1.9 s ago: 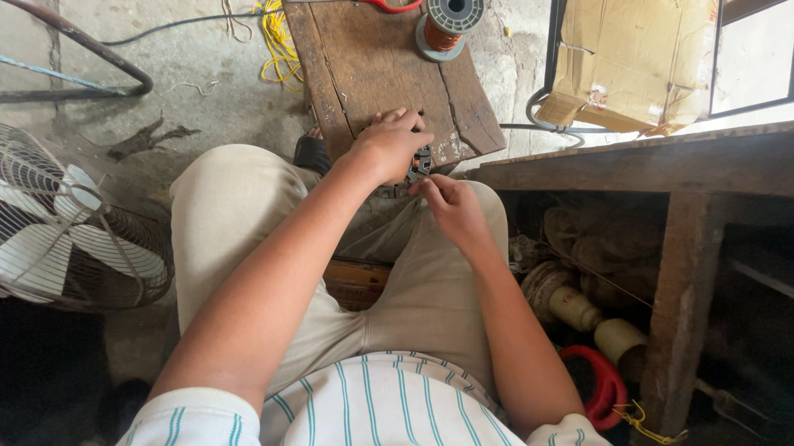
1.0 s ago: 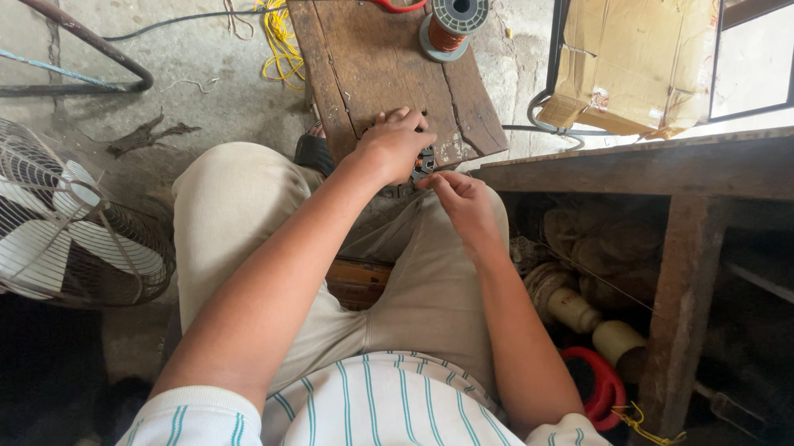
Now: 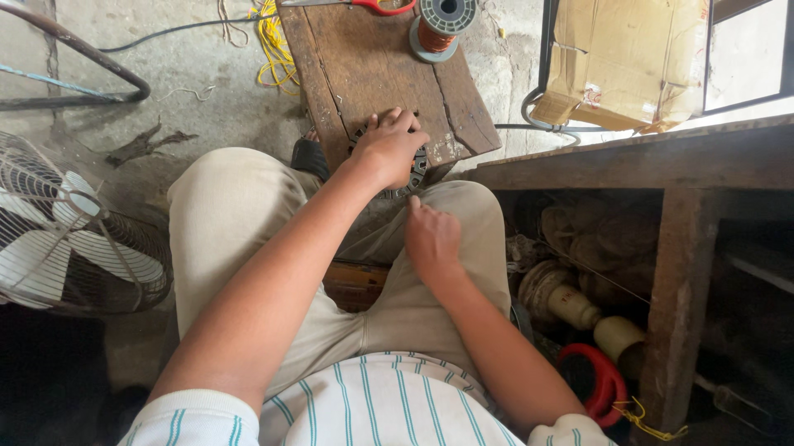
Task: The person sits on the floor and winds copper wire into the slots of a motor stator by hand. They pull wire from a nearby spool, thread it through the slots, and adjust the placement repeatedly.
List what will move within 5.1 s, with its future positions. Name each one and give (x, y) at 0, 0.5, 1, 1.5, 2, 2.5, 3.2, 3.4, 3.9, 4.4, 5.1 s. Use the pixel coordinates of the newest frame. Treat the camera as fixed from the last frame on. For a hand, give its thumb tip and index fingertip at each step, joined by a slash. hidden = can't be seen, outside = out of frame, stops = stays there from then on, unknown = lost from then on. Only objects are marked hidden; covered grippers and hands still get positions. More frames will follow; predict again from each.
thin copper wire strand: (414, 195) (385, 203) (387, 209) (405, 190) (418, 189) (413, 191) hidden hidden hidden hidden hidden
left hand: (396, 167)/(424, 144) (397, 166)/(426, 146) (395, 163)/(426, 145) (391, 170)/(428, 142) (397, 186)/(426, 144) (396, 192)/(434, 149) (401, 189)/(434, 142) (402, 189)/(434, 143) (398, 188)/(430, 144) (383, 181)/(429, 149) (388, 190)/(430, 153)
right hand: (419, 214)/(415, 207) (386, 219)/(384, 215) (404, 214)/(388, 212) (421, 184)/(407, 198) (417, 195)/(425, 203) (415, 199)/(420, 202) (388, 206)/(389, 211) (382, 209)/(382, 211) (397, 211)/(391, 213) (429, 171)/(417, 184) (423, 179)/(435, 188)

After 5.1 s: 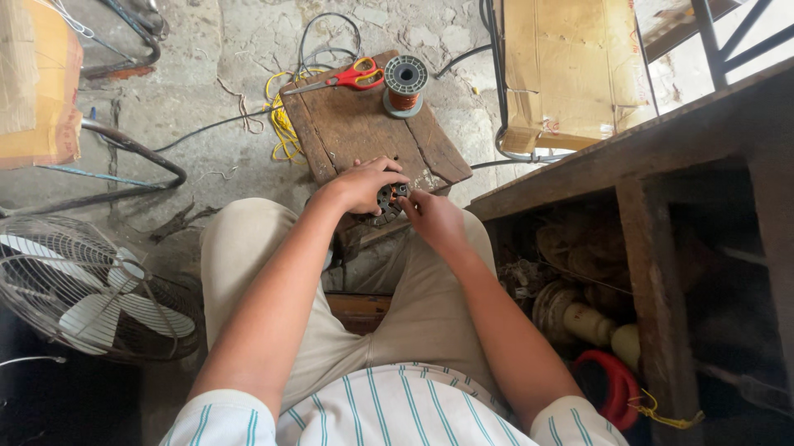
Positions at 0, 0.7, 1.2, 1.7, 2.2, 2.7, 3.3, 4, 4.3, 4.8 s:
round slotted motor stator: (388, 196) (391, 196) (391, 205) (391, 208) (392, 211) (388, 207) (391, 202) (382, 195) stops
left hand: (375, 217)/(406, 181) (386, 216)/(386, 167) (389, 221)/(385, 180) (391, 222)/(387, 185) (393, 227)/(384, 182) (389, 220)/(382, 180) (388, 202)/(386, 169) (369, 194)/(379, 174) (370, 194)/(385, 175) (362, 195)/(384, 174)
right hand: (400, 202)/(413, 210) (409, 207)/(418, 213) (409, 214)/(416, 221) (412, 213)/(416, 217) (414, 217)/(420, 223) (410, 214)/(416, 220) (408, 206)/(408, 207) (404, 199)/(405, 206) stops

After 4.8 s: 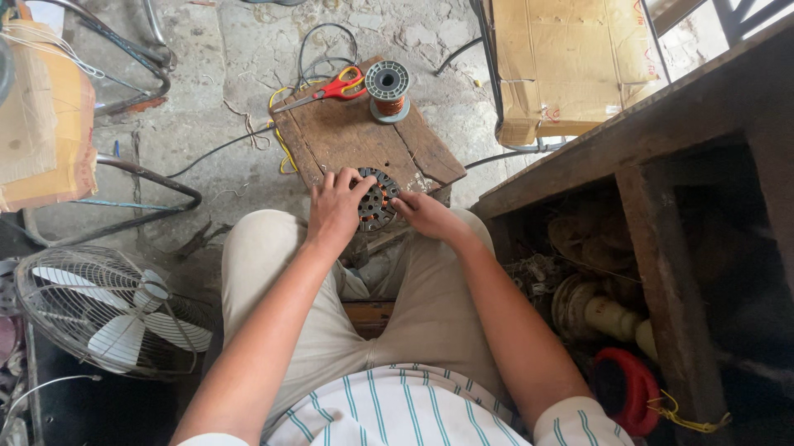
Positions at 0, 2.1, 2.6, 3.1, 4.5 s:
round slotted motor stator: (371, 198) (360, 203) (359, 208) (341, 208) (368, 215)
right hand: (393, 203)/(401, 212) (388, 206)/(396, 219) (385, 209)/(394, 221) (373, 212)/(378, 219) (393, 217)/(395, 223)

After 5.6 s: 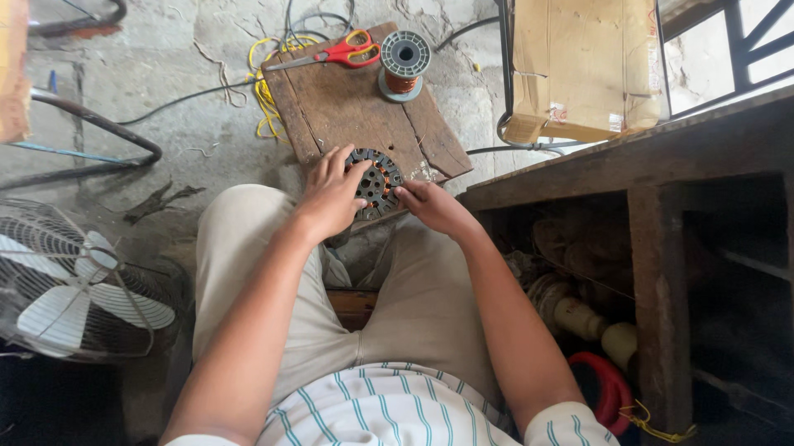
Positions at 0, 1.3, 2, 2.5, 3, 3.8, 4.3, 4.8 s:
round slotted motor stator: (370, 183) (372, 193) (372, 199) (388, 196) (382, 195) stops
left hand: (364, 203)/(366, 160) outside outside (428, 240)/(430, 213) (383, 224)/(377, 198) stops
right hand: (396, 192)/(402, 206) (408, 203)/(413, 221) (405, 204)/(411, 221) (416, 203)/(415, 213) (412, 204)/(411, 216) stops

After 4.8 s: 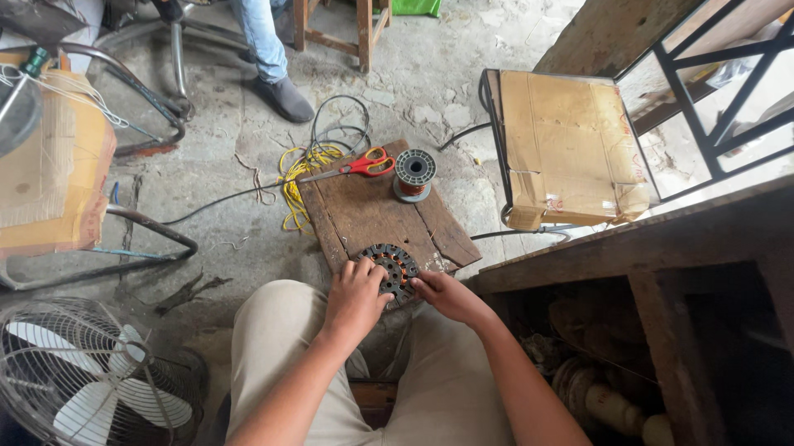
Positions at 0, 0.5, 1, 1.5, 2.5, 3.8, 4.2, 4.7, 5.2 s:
left hand: (391, 299)/(384, 277) (389, 294)/(379, 272) (387, 291)/(375, 272) (382, 294)/(378, 269) (380, 281)/(379, 270) (383, 275)/(378, 258) (389, 312)/(379, 260) (389, 310)/(375, 258) (390, 299)/(371, 249)
right hand: (413, 283)/(418, 295) (410, 281)/(416, 293) (410, 287)/(418, 294) (413, 290)/(421, 297) (412, 290)/(418, 295) (411, 284)/(416, 291) (410, 295)/(416, 303) (411, 290)/(418, 295) (420, 302)/(423, 300)

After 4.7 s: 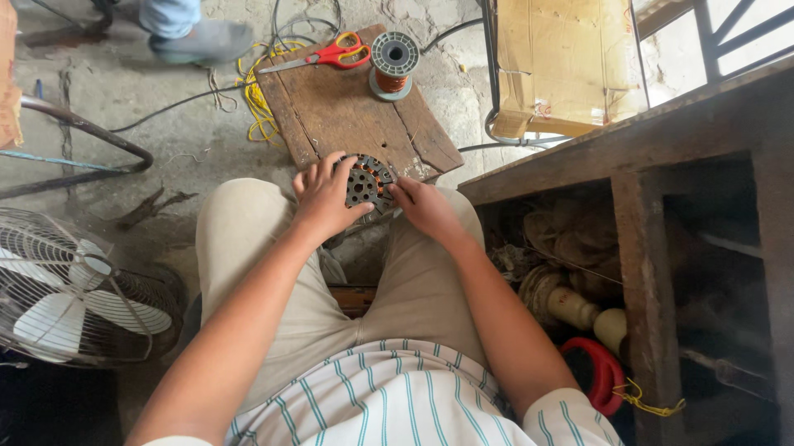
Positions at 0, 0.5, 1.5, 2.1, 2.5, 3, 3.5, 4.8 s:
thin copper wire strand: hidden (401, 191) (371, 217) (365, 219) (370, 215) (376, 197) (386, 196) (382, 209)
right hand: (391, 189)/(398, 196) (400, 199)/(403, 199) (371, 219)/(382, 231) (371, 236)/(362, 231) (374, 225)/(371, 224) (379, 196)/(365, 205) (387, 200)/(386, 212) (384, 219)/(388, 224)

